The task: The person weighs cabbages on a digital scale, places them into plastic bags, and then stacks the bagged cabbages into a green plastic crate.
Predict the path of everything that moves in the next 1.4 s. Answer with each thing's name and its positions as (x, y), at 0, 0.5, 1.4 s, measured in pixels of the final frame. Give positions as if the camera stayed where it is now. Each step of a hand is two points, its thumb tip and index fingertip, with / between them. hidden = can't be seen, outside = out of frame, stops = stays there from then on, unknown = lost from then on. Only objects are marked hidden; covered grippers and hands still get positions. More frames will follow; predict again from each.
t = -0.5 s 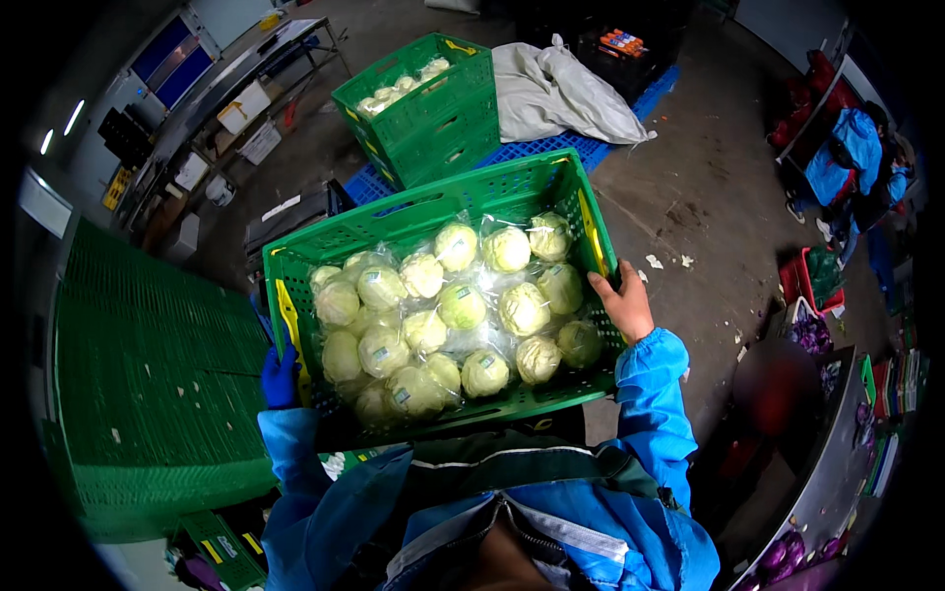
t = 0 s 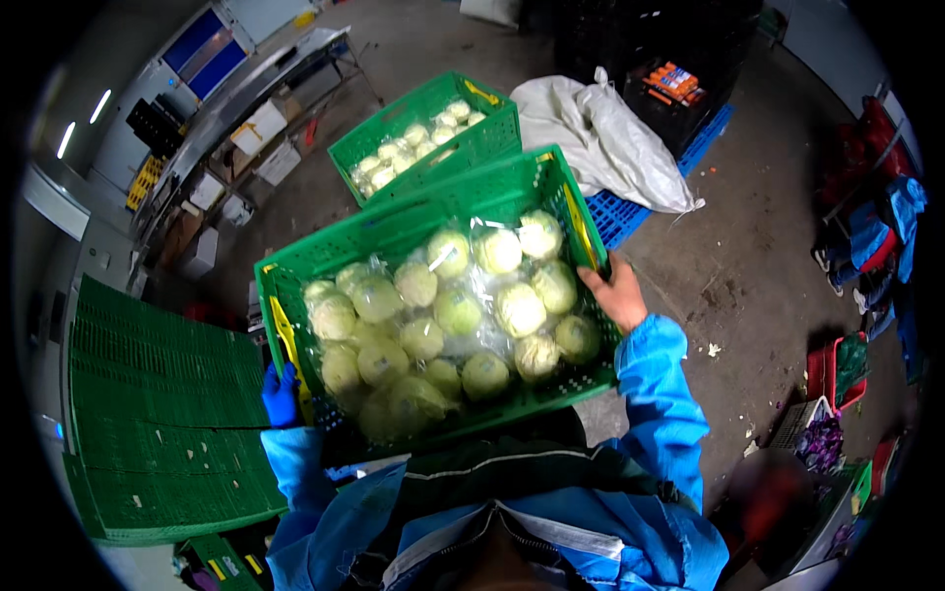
green plastic crate of bagged cabbages: (436, 303) (469, 305) (470, 303)
left hand: (288, 371)/(285, 362) (342, 376)/(340, 371) (372, 376)/(366, 367)
right hand: (582, 268)/(596, 256) (565, 266)/(570, 255) (584, 262)/(588, 241)

